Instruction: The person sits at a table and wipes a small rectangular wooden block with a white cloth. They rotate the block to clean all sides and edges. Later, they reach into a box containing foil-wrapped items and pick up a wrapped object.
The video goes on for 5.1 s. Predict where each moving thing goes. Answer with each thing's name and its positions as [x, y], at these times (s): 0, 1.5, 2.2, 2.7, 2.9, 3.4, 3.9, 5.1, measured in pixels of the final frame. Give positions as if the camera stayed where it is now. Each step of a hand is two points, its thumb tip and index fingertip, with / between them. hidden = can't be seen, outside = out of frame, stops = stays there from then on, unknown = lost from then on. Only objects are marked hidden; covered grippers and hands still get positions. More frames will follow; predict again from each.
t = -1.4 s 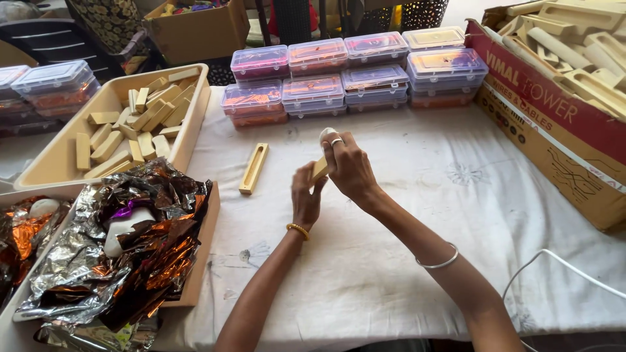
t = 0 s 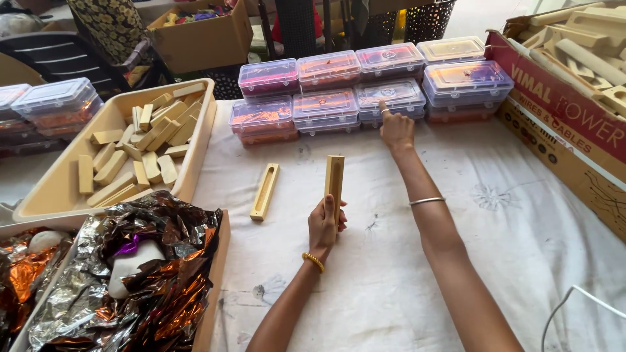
slotted rectangular wooden block: [334, 188] [354, 184] [339, 187] [345, 185] [342, 186] [339, 189] [347, 185] [359, 190]
small white cloth: hidden [365, 190] [351, 178] [355, 185] [354, 192] [356, 180] [352, 198] [368, 190]
left hand: [328, 196]/[344, 208] [350, 208]/[349, 187] [342, 213]/[334, 187] [345, 216]/[336, 187] [341, 209]/[335, 187] [344, 215]/[332, 187] [338, 213]/[338, 188] [356, 224]/[348, 193]
right hand: [386, 127]/[383, 102] [363, 185]/[369, 178] [350, 190]/[348, 179] [353, 194]/[355, 178] [354, 198]/[350, 184] [364, 185]/[366, 177] [355, 192]/[357, 188] [374, 181]/[368, 176]

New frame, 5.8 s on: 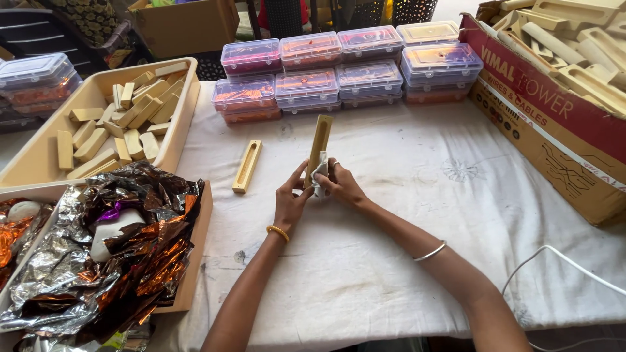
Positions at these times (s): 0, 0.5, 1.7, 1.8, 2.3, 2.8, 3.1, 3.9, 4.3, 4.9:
slotted rectangular wooden block: [318, 152] [326, 149] [339, 172] [342, 174] [343, 176] [331, 178] [342, 176] [340, 176] [331, 175] [331, 174]
small white cloth: [321, 174] [325, 172] [368, 150] [368, 149] [331, 174] [356, 166] [314, 183] [316, 183] [348, 163] [338, 170]
left hand: [316, 189]/[306, 159] [316, 187]/[310, 158] [312, 183]/[333, 170] [317, 187]/[324, 166] [302, 192]/[304, 162] [314, 190]/[302, 167] [307, 189]/[303, 167] [312, 192]/[307, 169] [317, 188]/[307, 174] [317, 186]/[302, 172]
right hand: [316, 175]/[319, 167] [321, 170]/[327, 158] [360, 140]/[363, 161] [355, 142]/[364, 158] [315, 181]/[318, 169] [358, 169]/[350, 160] [321, 182]/[313, 180] [322, 183]/[319, 177] [350, 164]/[345, 159] [344, 167]/[333, 165]

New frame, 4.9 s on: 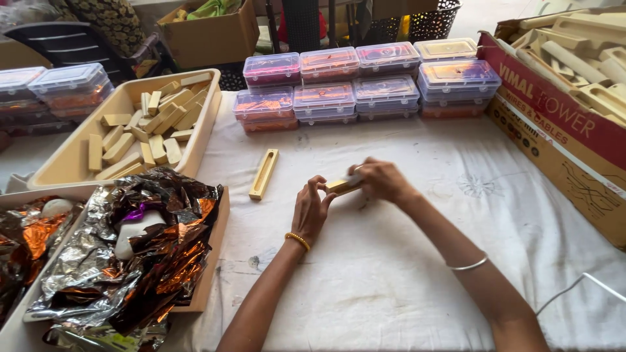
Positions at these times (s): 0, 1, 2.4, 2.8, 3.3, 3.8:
slotted rectangular wooden block: [350, 183] [333, 171] [348, 190] [342, 189] stops
small white cloth: [356, 179] [357, 153] [362, 179] [364, 183] [352, 177] [356, 181]
left hand: [336, 194]/[322, 180] [339, 189]/[337, 183] [331, 198]/[334, 188] [325, 193]/[326, 182] [337, 201]/[325, 175] [337, 203]/[313, 168]
right hand: [363, 177]/[351, 174] [355, 153]/[361, 134] [362, 170]/[362, 168] [361, 160]/[363, 177] [351, 174]/[350, 179] [353, 180]/[346, 173]

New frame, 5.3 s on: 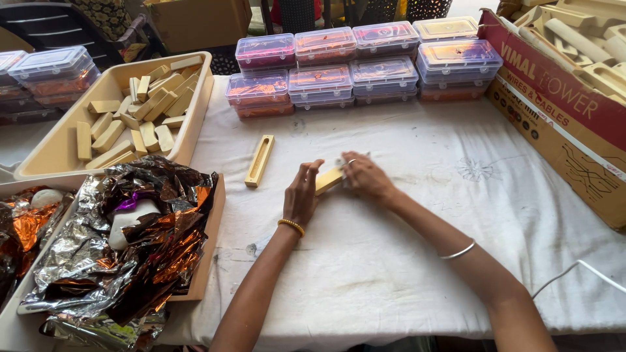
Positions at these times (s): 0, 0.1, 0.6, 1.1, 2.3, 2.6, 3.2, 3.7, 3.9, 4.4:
small white cloth: [345, 164] [357, 162] [349, 170] [348, 162] [344, 172] [346, 167] [343, 174] [325, 185] [346, 175] [320, 183]
left hand: [314, 186]/[320, 161] [314, 184]/[325, 164] [321, 181]/[328, 164] [317, 194]/[332, 168] [318, 180]/[320, 178] [311, 182]/[319, 171] [323, 186]/[311, 156] stops
right hand: [344, 166]/[341, 156] [358, 160]/[357, 149] [326, 186]/[328, 177] [350, 164]/[350, 155] [321, 189]/[319, 175] [341, 172]/[341, 162] [338, 178]/[334, 159] [317, 191]/[309, 174] [344, 176]/[334, 159] [324, 191]/[307, 179]

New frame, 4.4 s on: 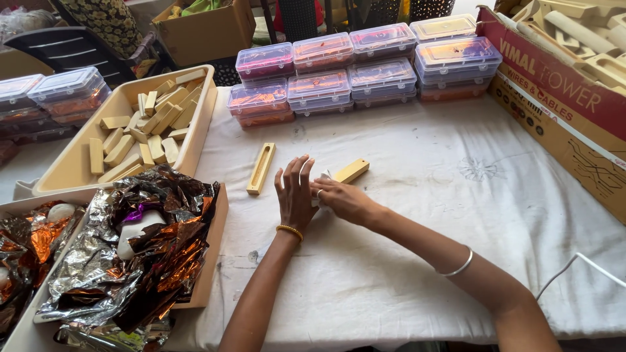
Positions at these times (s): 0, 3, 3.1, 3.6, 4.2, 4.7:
small white cloth: [322, 188] [347, 184] [347, 184] [335, 185] [361, 162] [316, 182]
left hand: [324, 188]/[309, 159] [336, 198]/[335, 180] [337, 198]/[333, 178] [334, 197]/[317, 164] [330, 191]/[311, 158] [327, 188]/[306, 157]

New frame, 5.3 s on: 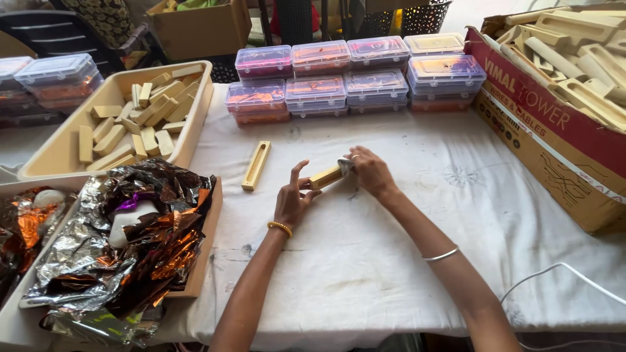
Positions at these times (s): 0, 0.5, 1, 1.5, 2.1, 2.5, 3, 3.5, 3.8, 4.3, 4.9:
slotted rectangular wooden block: [332, 175] [337, 174] [340, 174] [340, 175] [335, 172] [336, 167] [333, 171] [337, 169] [341, 174] [346, 171] [333, 157]
small white cloth: [346, 166] [331, 175] [320, 178] [336, 172] [340, 169] [356, 161] [347, 165] [363, 151] [363, 152] [358, 154] [356, 155]
left hand: [319, 192]/[304, 160] [321, 192]/[304, 159] [321, 192]/[302, 158] [321, 193]/[305, 159] [314, 187]/[308, 157] [313, 181]/[312, 164] [318, 185]/[316, 164] [324, 185]/[323, 167] [326, 186]/[330, 172] [341, 201]/[341, 177] [322, 180]/[316, 171]
right hand: [354, 163]/[346, 156] [337, 174]/[321, 167] [330, 189]/[313, 170] [345, 178]/[334, 164] [347, 168]/[335, 159] [358, 166]/[352, 152] [354, 169]/[345, 151] [367, 151]/[359, 145] [369, 150]/[360, 150] [367, 155]/[353, 153] [367, 158]/[359, 155]

